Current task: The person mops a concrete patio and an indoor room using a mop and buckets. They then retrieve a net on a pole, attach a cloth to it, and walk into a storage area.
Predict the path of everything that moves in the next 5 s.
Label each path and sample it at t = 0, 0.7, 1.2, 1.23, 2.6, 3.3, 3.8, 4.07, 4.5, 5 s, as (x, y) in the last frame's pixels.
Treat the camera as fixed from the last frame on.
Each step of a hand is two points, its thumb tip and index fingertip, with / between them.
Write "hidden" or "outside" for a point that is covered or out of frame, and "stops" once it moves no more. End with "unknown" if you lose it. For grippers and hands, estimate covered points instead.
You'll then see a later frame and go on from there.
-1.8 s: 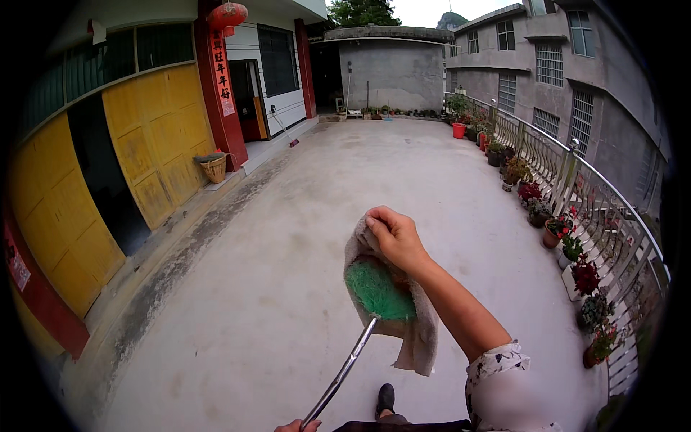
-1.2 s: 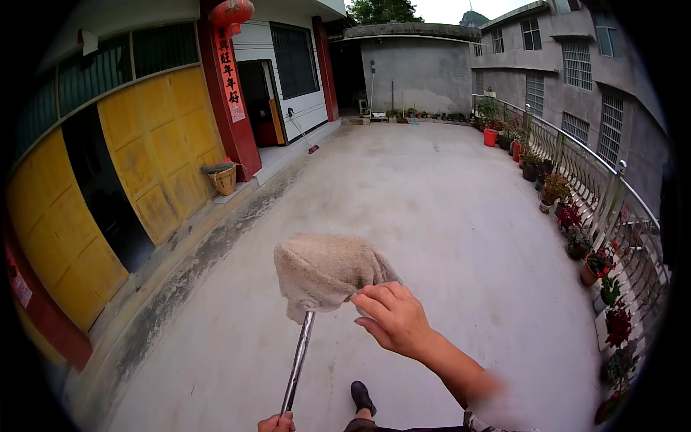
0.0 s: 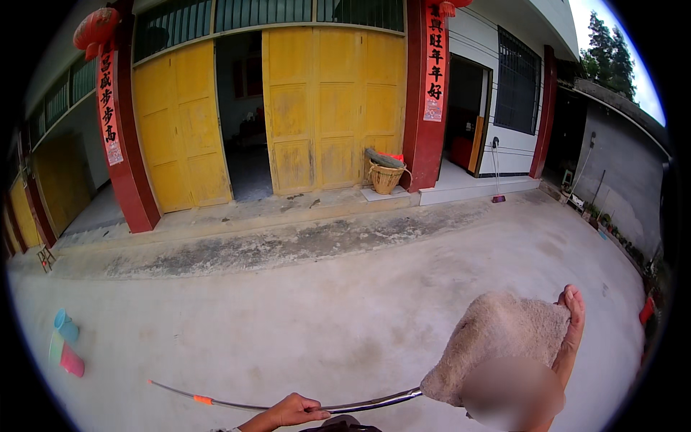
metal pole with green net head: (351, 407) (518, 278) (558, 258) (559, 255) (572, 196) (561, 182) (566, 181) (570, 182) (569, 171) (569, 172)
beige towel: (502, 340) (582, 255) (608, 235) (608, 232) (580, 191) (565, 176) (569, 172) (571, 179) (572, 169) (573, 170)
left hand: (329, 415)/(311, 420) (503, 283)/(490, 293) (555, 258)/(543, 264) (556, 256)/(544, 261) (578, 189)/(577, 191) (563, 177)/(561, 177) (568, 181)/(565, 180) (570, 180)/(568, 178) (571, 170)/(570, 168) (573, 172)/(572, 170)
right hand: (570, 289)/(571, 291) (577, 268)/(573, 270) (615, 248)/(615, 250) (615, 246)/(615, 247) (569, 193)/(568, 196) (574, 192)/(573, 189) (577, 177)/(577, 175) (575, 182)/(574, 180) (578, 174)/(577, 175) (572, 171)/(570, 172)

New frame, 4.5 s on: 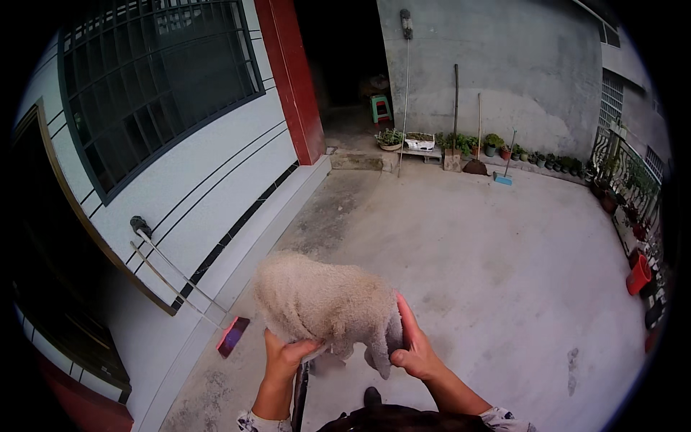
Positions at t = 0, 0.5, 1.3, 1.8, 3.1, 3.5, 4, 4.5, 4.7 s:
metal pole with green net head: (300, 397) (334, 261) (364, 158) (356, 131) (349, 109) (348, 106) (338, 91) (324, 90) (317, 91)
beige towel: (327, 306) (360, 191) (370, 132) (357, 119) (357, 101) (348, 105) (336, 92) (318, 90) (311, 91)
left hand: (319, 343)/(309, 309) (360, 219)/(356, 200) (366, 139)/(365, 142) (349, 122)/(350, 125) (349, 104)/(349, 107) (349, 105)/(350, 107) (340, 92)/(339, 93) (324, 90)/(323, 93) (317, 91)/(314, 94)
right hand: (397, 352)/(395, 298) (356, 215)/(348, 211) (368, 138)/(365, 143) (356, 120)/(352, 125) (353, 104)/(353, 106) (346, 104)/(346, 108) (335, 91)/(335, 93) (319, 89)/(318, 92) (312, 88)/(311, 92)

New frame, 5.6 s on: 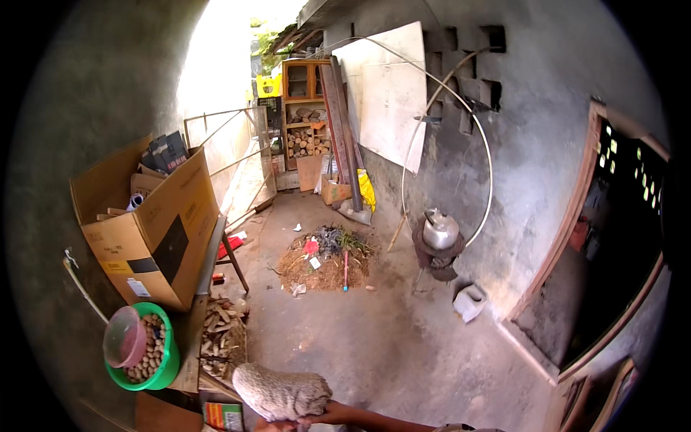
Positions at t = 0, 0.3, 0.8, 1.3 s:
beige towel: (281, 392) (265, 336) (258, 269) (246, 260)
left hand: (301, 421)/(297, 411) (286, 349)/(281, 345) (272, 293)/(264, 293) (260, 267)/(244, 268)
right hand: (302, 421)/(294, 411) (303, 362)/(292, 352) (263, 281)/(260, 274) (253, 279)/(247, 274)

